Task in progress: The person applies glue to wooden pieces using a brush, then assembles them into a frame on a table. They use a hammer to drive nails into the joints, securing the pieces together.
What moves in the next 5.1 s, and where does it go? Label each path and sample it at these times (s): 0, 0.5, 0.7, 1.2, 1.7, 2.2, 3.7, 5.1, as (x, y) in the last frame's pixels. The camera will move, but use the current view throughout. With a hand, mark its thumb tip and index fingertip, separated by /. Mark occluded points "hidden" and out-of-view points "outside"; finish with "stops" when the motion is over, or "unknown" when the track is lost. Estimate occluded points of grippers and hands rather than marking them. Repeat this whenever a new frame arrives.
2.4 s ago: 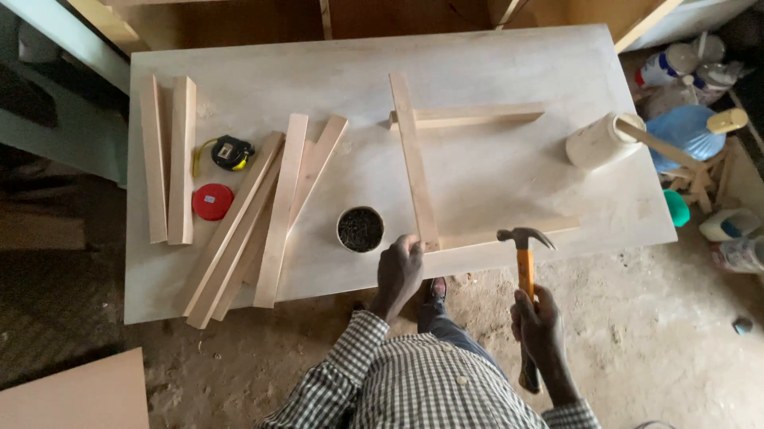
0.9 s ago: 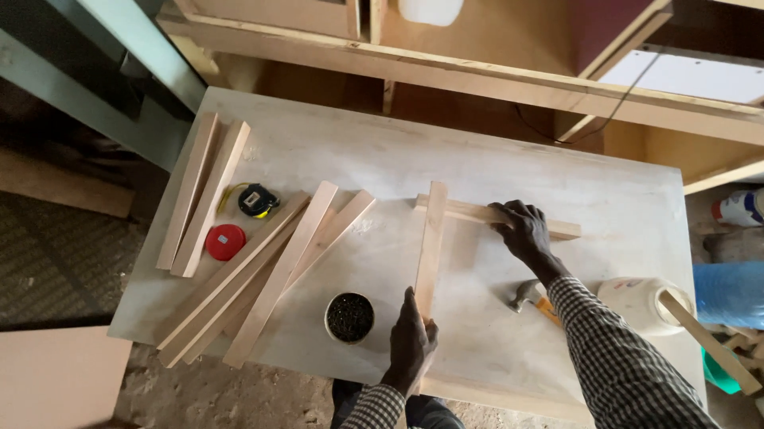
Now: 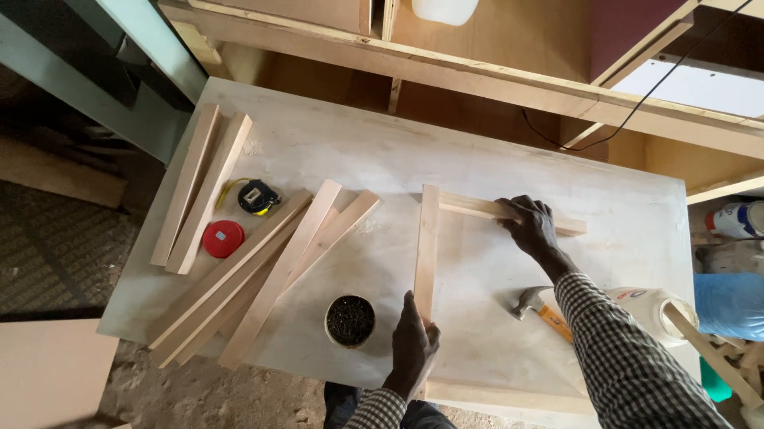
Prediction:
claw hammer with orange and black handle: (561, 327) (561, 327) (561, 327) (561, 327) (561, 327) (571, 338) (549, 358) (498, 269)
small dark nail: hidden hidden hidden hidden hidden (348, 314) (359, 313) (439, 185)
left hand: (433, 323)/(407, 293) (435, 325)/(409, 293) (435, 325)/(408, 293) (434, 325)/(406, 295) (350, 327)/(353, 313) (348, 321)/(352, 321) (354, 317)/(372, 307) (441, 187)/(446, 187)
right hand: (500, 220)/(498, 202) (499, 219)/(497, 200) (499, 219)/(497, 201) (498, 220)/(496, 201) (533, 296)/(548, 277) (580, 355)/(577, 346) (548, 371)/(543, 364) (486, 272)/(485, 262)

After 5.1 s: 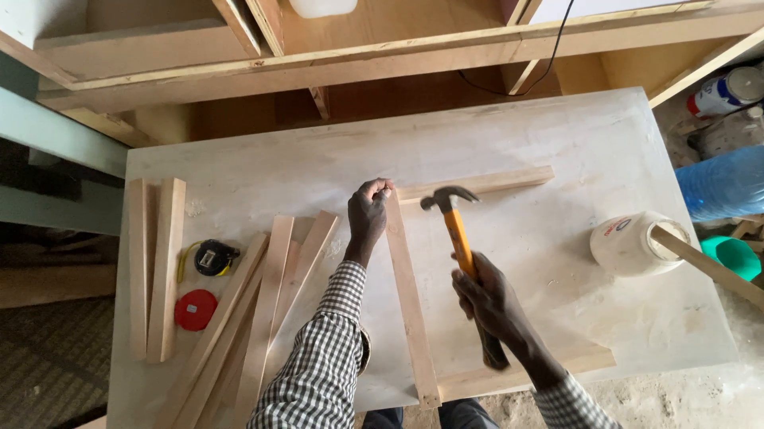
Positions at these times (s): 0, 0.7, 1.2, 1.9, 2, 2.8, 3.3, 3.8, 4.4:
claw hammer with orange and black handle: (467, 263) (431, 224) (421, 220) (463, 222) (479, 245) (482, 272) stops
left hand: (388, 192)/(394, 190) (388, 189)/(392, 188) (387, 188)/(390, 187) (387, 189)/(380, 169) (389, 190)/(381, 170) (385, 207)/(375, 199) stops
right hand: (453, 274)/(451, 260) (426, 243)/(429, 201) (417, 235)/(413, 206) (450, 224)/(454, 238) (467, 239)/(470, 266) (441, 222)/(444, 204) (468, 253)/(474, 234) (424, 203)/(416, 180) (420, 202)/(417, 180)

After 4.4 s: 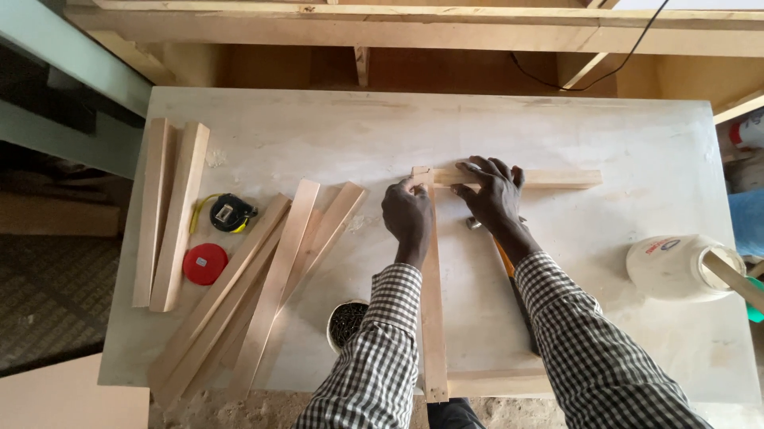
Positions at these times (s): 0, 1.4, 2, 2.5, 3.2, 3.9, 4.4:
claw hammer with orange and black handle: (512, 273) (518, 246) (479, 213) (490, 206) (494, 227) (470, 216) (532, 279)
left hand: (420, 189)/(414, 180) (419, 186)/(428, 171) (417, 186)/(428, 170) (417, 185)/(428, 168) (418, 180)/(404, 154) (417, 181)/(390, 143) (419, 183)/(401, 145)
right hand: (458, 189)/(458, 165) (520, 258)/(514, 238) (484, 224)/(476, 205) (491, 219)/(483, 201) (480, 246)/(487, 215) (465, 225)/(458, 209) (523, 294)/(534, 258)

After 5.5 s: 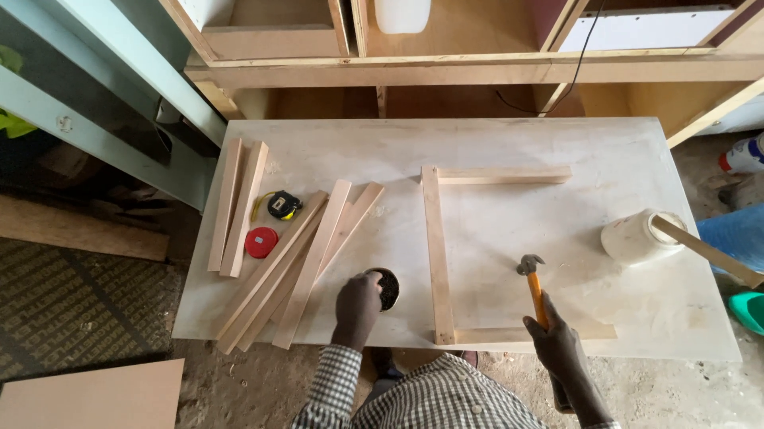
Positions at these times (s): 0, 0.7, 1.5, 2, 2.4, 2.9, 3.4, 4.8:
claw hammer with orange and black handle: (542, 318) (543, 318) (547, 319) (546, 319) (547, 319) (513, 263) (466, 195) (467, 170)
small dark nail: hidden (366, 286) (373, 280) (373, 272) (368, 273) (410, 163) (425, 162) hidden
left hand: (373, 287)/(377, 281) (365, 279)/(372, 275) (379, 290)/(378, 273) (367, 296)/(376, 264) (363, 283)/(373, 266) (412, 160)/(410, 158) (422, 162)/(426, 161) (433, 188)/(409, 160)
right hand: (528, 318)/(543, 290) (528, 318)/(544, 289) (527, 319)/(540, 296) (528, 320)/(540, 299) (528, 321)/(541, 299) (501, 268)/(506, 270) (456, 202)/(463, 188) (455, 182)/(457, 156)

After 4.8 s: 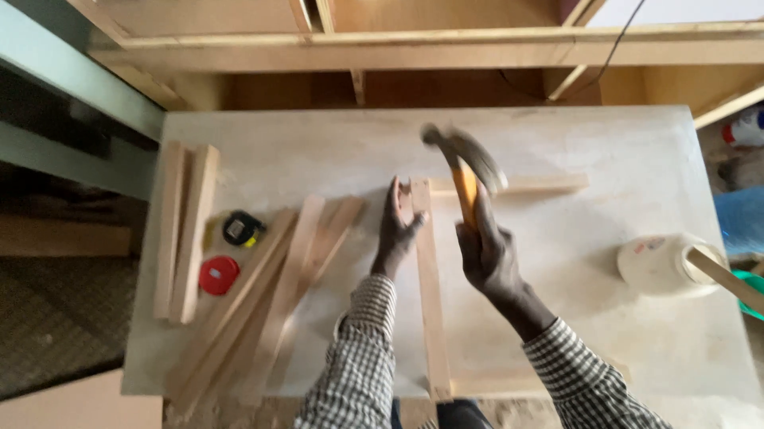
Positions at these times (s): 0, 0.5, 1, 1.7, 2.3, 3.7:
claw hammer with orange and black handle: (473, 214) (470, 235) (560, 378) (552, 381) (551, 382) (472, 222)
small dark nail: hidden hidden hidden hidden (371, 322) (419, 178)
left hand: (425, 216)/(395, 180) (421, 217)/(393, 176) (411, 246)/(412, 245) (369, 344)/(363, 339) (372, 325)/(380, 313) (413, 176)/(418, 176)
right hand: (457, 230)/(459, 196) (460, 248)/(461, 212) (553, 385)/(562, 354) (538, 389)/(551, 351) (534, 392)/(544, 361) (468, 227)/(471, 196)

